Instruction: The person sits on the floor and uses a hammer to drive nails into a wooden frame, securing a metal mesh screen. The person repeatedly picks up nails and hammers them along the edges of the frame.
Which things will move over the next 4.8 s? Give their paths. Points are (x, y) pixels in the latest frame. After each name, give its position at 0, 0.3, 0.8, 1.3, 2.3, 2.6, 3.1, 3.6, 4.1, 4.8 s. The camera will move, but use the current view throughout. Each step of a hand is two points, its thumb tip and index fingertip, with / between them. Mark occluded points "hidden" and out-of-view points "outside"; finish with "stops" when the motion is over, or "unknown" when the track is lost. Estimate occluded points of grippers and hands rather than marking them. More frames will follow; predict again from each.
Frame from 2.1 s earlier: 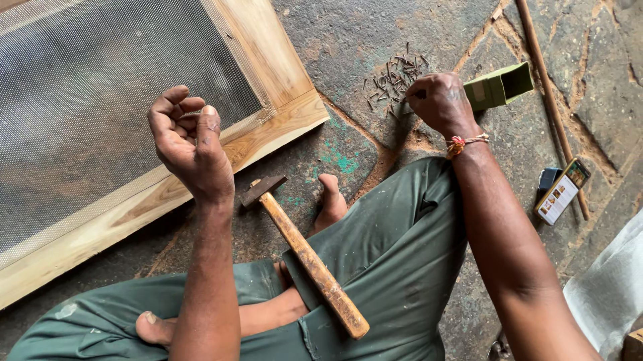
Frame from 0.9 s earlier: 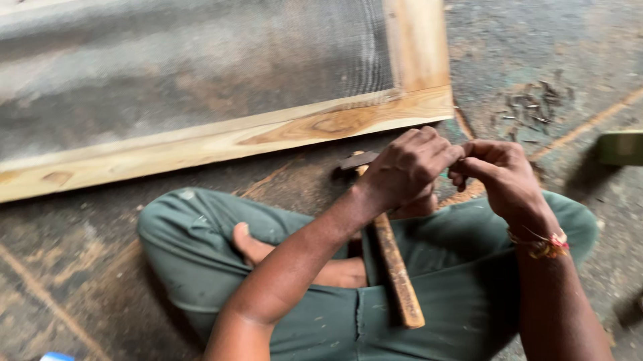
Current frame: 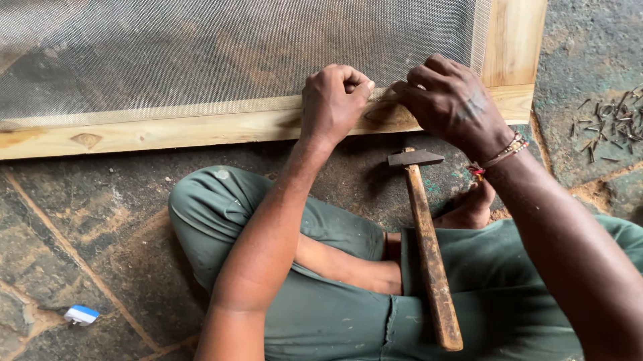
wooden-handled hammer: (430, 249) (430, 249) (430, 249) (430, 249) (430, 249) (430, 249) (430, 249) (430, 249) (427, 248) (452, 209)
right hand: (403, 99)/(395, 90) (395, 113)/(397, 102) (389, 109)/(390, 100) (383, 106)/(381, 95) (381, 112)/(376, 106) (384, 117)/(376, 106) (384, 119)/(376, 107) (405, 192)/(424, 166) (405, 218)/(428, 186) (433, 212)/(458, 153)

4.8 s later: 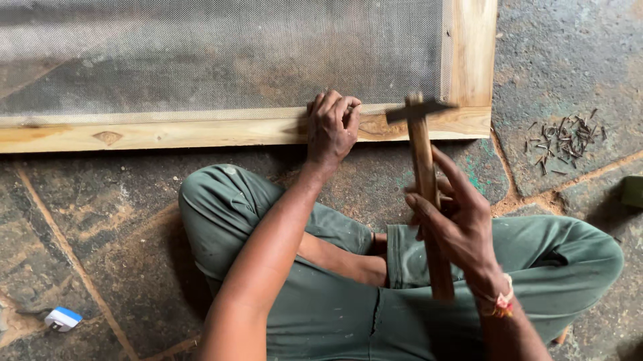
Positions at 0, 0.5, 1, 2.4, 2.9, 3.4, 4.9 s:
wooden-handled hammer: (428, 196) (404, 150) (398, 147) (397, 156) (399, 158) (411, 143) (403, 165)
left hand: (358, 106)/(354, 107) (355, 110)/(353, 108) (358, 107)/(355, 103) (328, 81)/(309, 54) stops
right hand: (413, 206)/(432, 156) (393, 167)/(395, 124) (393, 162)/(394, 121) (387, 163)/(389, 131) (395, 162)/(397, 134) (405, 149)/(401, 115) (393, 171)/(393, 139)

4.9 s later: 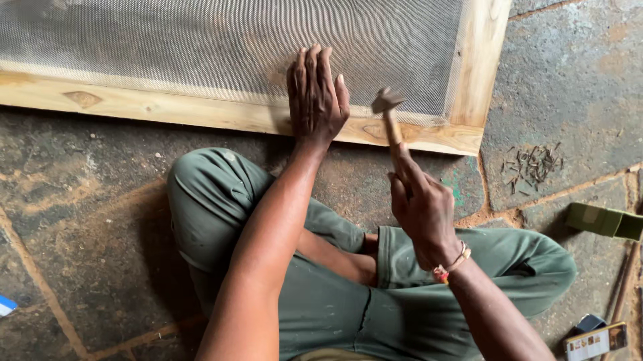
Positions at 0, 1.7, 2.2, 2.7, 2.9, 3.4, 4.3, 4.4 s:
wooden-handled hammer: (408, 172) (386, 243) stops
wooden frame with metal mesh screen: (239, 55) (223, 37) (221, 46) (259, 54) stops
right hand: (392, 176)/(399, 146) (451, 163)/(471, 138) (474, 156)/(491, 127) (408, 80)/(430, 42) (404, 84)/(428, 43) (543, 161)/(544, 162) (547, 153)/(539, 158) (540, 153)/(529, 157)

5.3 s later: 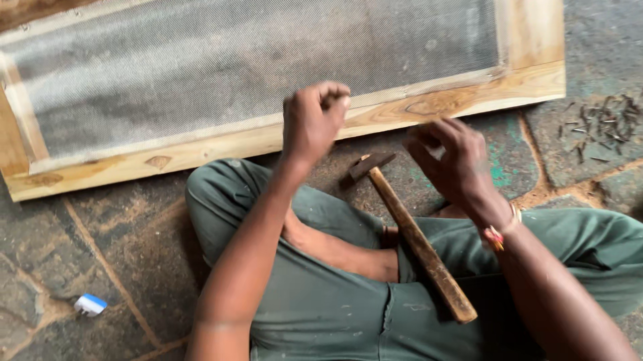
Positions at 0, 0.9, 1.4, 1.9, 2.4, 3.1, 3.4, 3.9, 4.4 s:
right hand: (407, 143)/(414, 134) (378, 117)/(368, 111) (374, 115)/(367, 110) (377, 126)/(366, 116) (374, 123)/(368, 117) (372, 125)/(367, 117) (370, 122)/(365, 114) (370, 122)/(365, 114) (388, 226)/(399, 221)

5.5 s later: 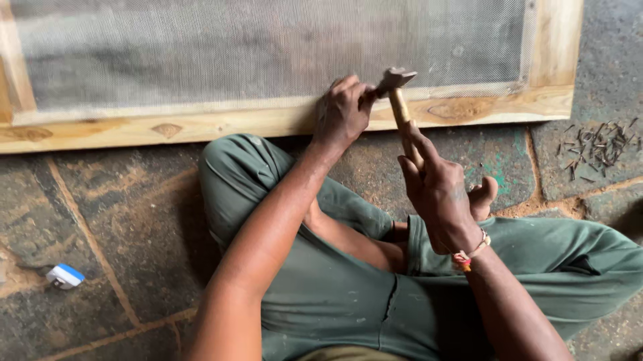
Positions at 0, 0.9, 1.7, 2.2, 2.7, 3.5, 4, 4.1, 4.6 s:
wooden-handled hammer: (420, 160) (414, 159) (428, 157) (416, 157) (420, 161) (425, 233) stops
small metal nail: (371, 95) hidden hidden hidden hidden hidden hidden hidden (381, 74)
left hand: (374, 93)/(371, 92) (346, 61)/(340, 45) (348, 61)/(341, 46) (347, 61)/(340, 44) (347, 61)/(340, 47) (372, 131)/(385, 87) (377, 107)/(374, 68) (376, 102)/(371, 67) (374, 90)/(366, 60)
right hand: (405, 160)/(415, 124) (406, 156)/(417, 128) (413, 145)/(413, 109) (410, 159)/(410, 123) (416, 161)/(423, 126) (463, 203)/(461, 187) (595, 163)/(592, 160) (591, 163)/(588, 159) (607, 163)/(603, 159)

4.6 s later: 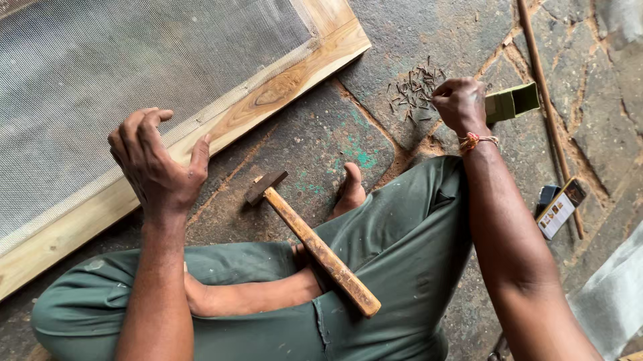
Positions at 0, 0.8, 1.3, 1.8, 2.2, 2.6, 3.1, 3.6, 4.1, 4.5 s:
wooden-handled hammer: (315, 245) (315, 245) (315, 245) (315, 245) (315, 245) (315, 245) (315, 245) (260, 208) (194, 192) (188, 185)
small metal nail: hidden (421, 106) (424, 106) (310, 170) (212, 159) (134, 151) (142, 150) (144, 150) stops
left hand: (202, 140)/(168, 120) (199, 140)/(165, 122) (200, 139)/(167, 121) (303, 188)/(297, 169) (212, 184)/(218, 181) (129, 150)/(130, 149) (142, 150)/(141, 155) stops
right hand: (435, 94)/(431, 93) (426, 102)/(432, 96) (426, 101)/(429, 99) (326, 164)/(321, 169) (279, 194)/(273, 194) (271, 199)/(271, 190) (282, 218)/(292, 194) (252, 214)/(242, 164) (184, 189)/(167, 156) (183, 183)/(164, 153)

